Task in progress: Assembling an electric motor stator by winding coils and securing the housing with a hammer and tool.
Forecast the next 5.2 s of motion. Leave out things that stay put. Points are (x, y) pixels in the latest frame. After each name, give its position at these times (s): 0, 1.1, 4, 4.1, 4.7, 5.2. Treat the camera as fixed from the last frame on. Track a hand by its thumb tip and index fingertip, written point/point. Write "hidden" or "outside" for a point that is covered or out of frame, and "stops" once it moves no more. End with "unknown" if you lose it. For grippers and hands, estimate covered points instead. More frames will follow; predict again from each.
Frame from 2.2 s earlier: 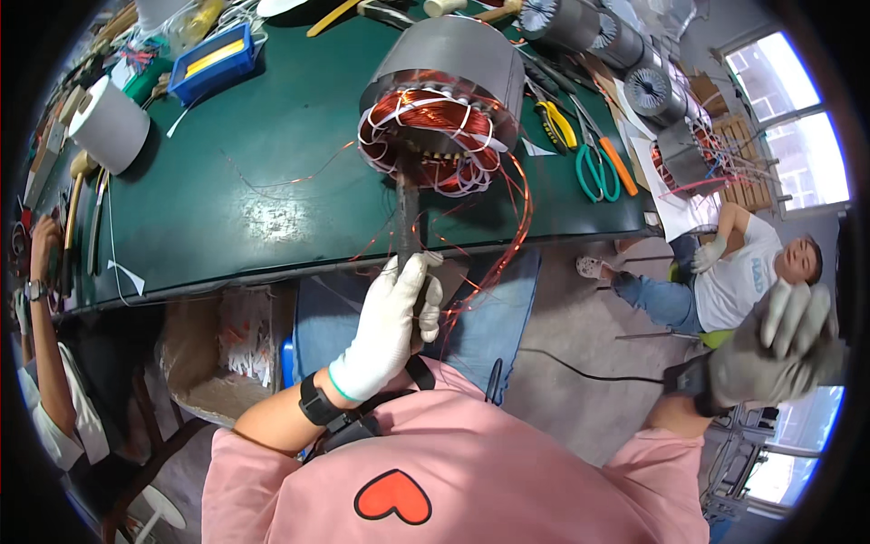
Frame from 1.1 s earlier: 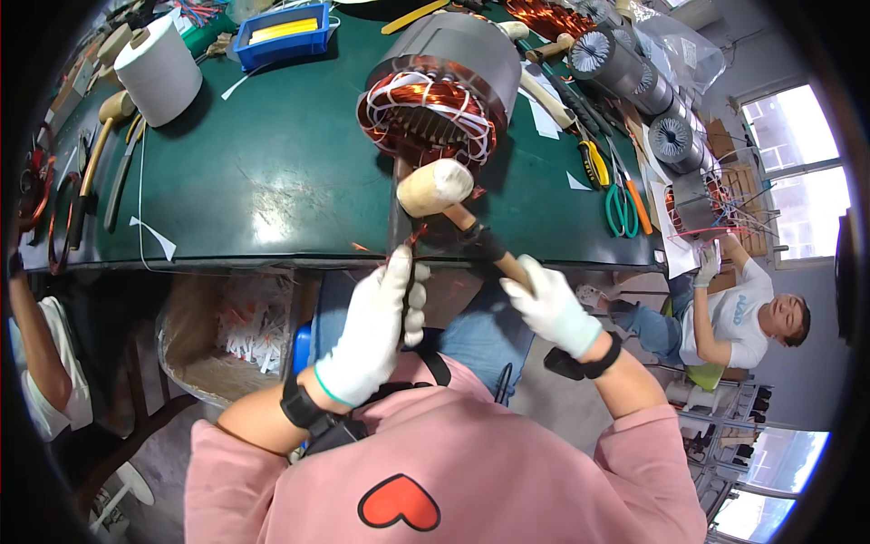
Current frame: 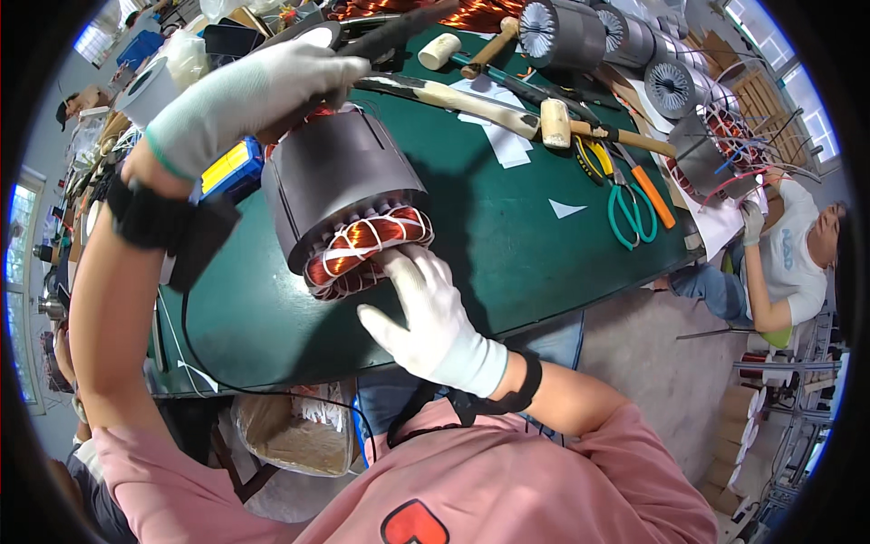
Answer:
flat wooden stick wrapped in black tape: (364, 48) (250, 194) (245, 293) (247, 292) (298, 345) (393, 325)
left hand: (350, 74)/(326, 105) (305, 249)/(276, 211) (306, 317)/(273, 294) (305, 315)/(272, 293) (343, 364)/(331, 337) (394, 358)/(422, 358)
right hand: (384, 293)/(383, 268) (673, 201)/(681, 199) (614, 107)/(628, 105) (614, 109)/(622, 105) (636, 189)/(640, 179) (763, 468)/(738, 459)

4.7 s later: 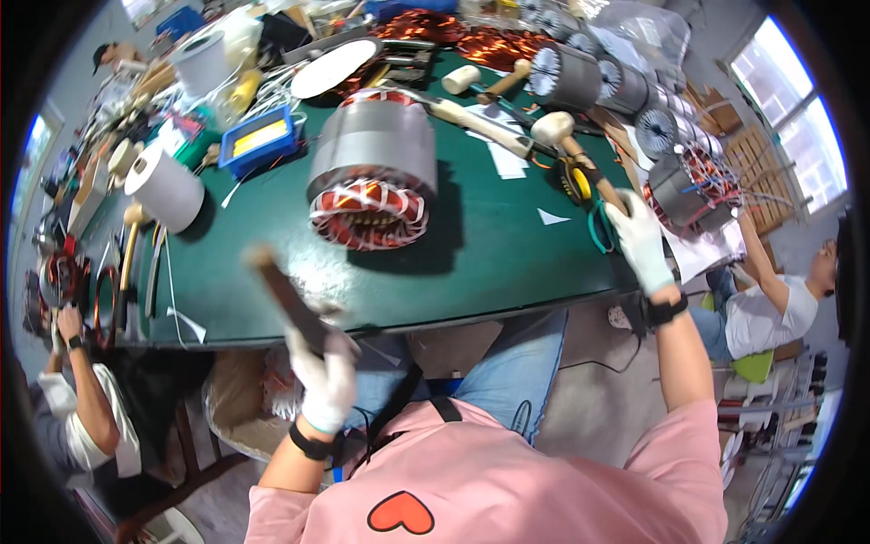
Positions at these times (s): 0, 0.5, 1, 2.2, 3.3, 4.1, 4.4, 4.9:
grey motor stator with laced copper windings: (372, 169) (372, 169) (372, 169) (438, 213) (451, 185) stops
cream-headed mallet with taped wooden handle: (576, 156) hidden (456, 267) hidden (498, 330) (556, 273) (802, 416) (614, 425)
flat wooden stick wrapped in black tape: (292, 306) (384, 299) (390, 305) (436, 251) (437, 331) (428, 327) (401, 320) (371, 318)
left hand: (332, 330)/(324, 303) (381, 329)/(406, 336) (394, 326)/(410, 344) (519, 283)/(530, 282) (442, 369)/(451, 378) (436, 366)/(447, 374) (410, 362)/(426, 370) (367, 348)/(394, 362)
right hand: (609, 203)/(614, 197) (751, 391)/(721, 386) (500, 324)/(520, 311) (477, 141)/(459, 124) (515, 386)/(518, 372) (528, 325)/(531, 325) (716, 346)/(684, 345) (570, 380)/(564, 364)

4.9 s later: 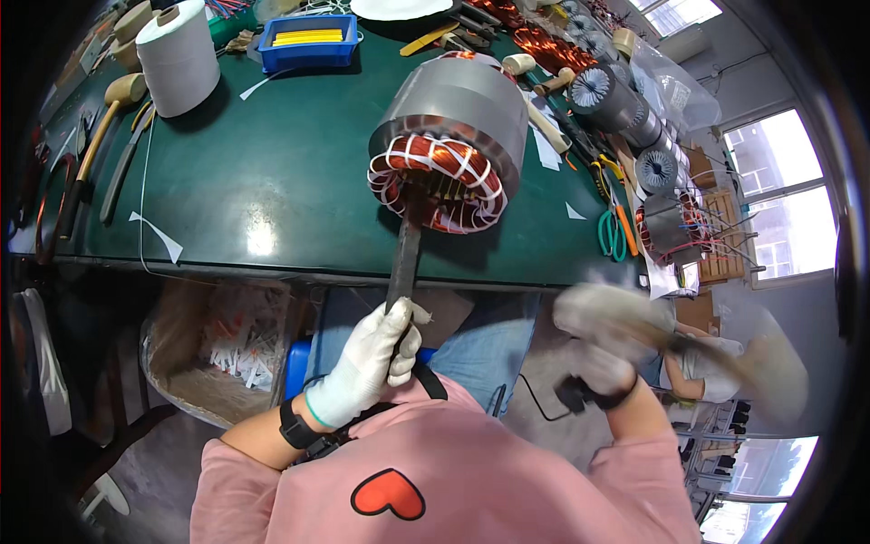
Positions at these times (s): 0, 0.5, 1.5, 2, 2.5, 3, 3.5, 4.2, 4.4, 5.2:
grey motor stator with laced copper windings: (449, 140) (449, 140) (449, 140) (344, 129) (464, 161) (491, 167) stops
cream-headed mallet with taped wooden handle: (714, 354) (455, 247) (430, 234) (456, 39) (541, 79) (633, 253) (513, 282) (608, 254) (575, 219) (657, 161)
flat wooden stick wrapped in black tape: (405, 265) (368, 257) (334, 280) (386, 141) (481, 169) (425, 308) (445, 297) (438, 295) (414, 286) (380, 272)
left hand: (399, 298)/(418, 318) (365, 293)/(380, 316) (326, 299)/(350, 334) (429, 219)/(415, 208) (572, 233)/(558, 223) (416, 351)/(411, 345) (446, 333)/(452, 339) (444, 341)/(445, 344) (425, 330)/(431, 335) (370, 298)/(408, 317)
right hand: (637, 341)/(621, 330) (488, 310)/(492, 291) (483, 283)/(491, 261) (440, 70)/(420, 78) (527, 114)/(511, 116) (589, 285)/(571, 274) (542, 349)/(543, 338) (558, 315)/(555, 318) (573, 307)/(573, 305) (715, 267)/(718, 292)

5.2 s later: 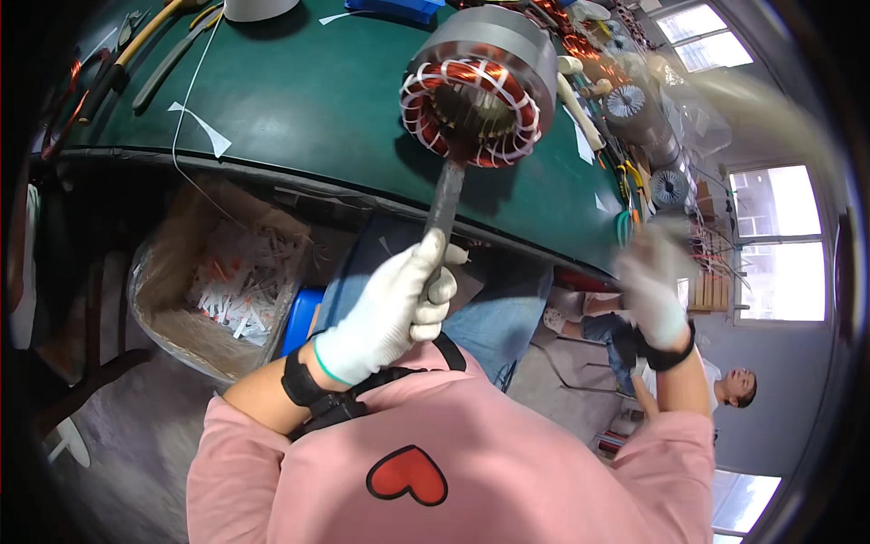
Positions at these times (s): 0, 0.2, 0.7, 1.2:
cream-headed mallet with taped wooden handle: (687, 163) (529, 148) (601, 156) (546, 274)
flat wooden stick wrapped in black tape: (443, 211) (414, 212) (412, 209) (432, 259)
left hand: (431, 233)/(461, 261) (405, 225)/(442, 258) (407, 232)/(424, 261) (425, 304)/(419, 305)
right hand: (725, 256)/(727, 275) (625, 223)/(627, 195) (634, 250)/(637, 237) (513, 329)/(519, 326)

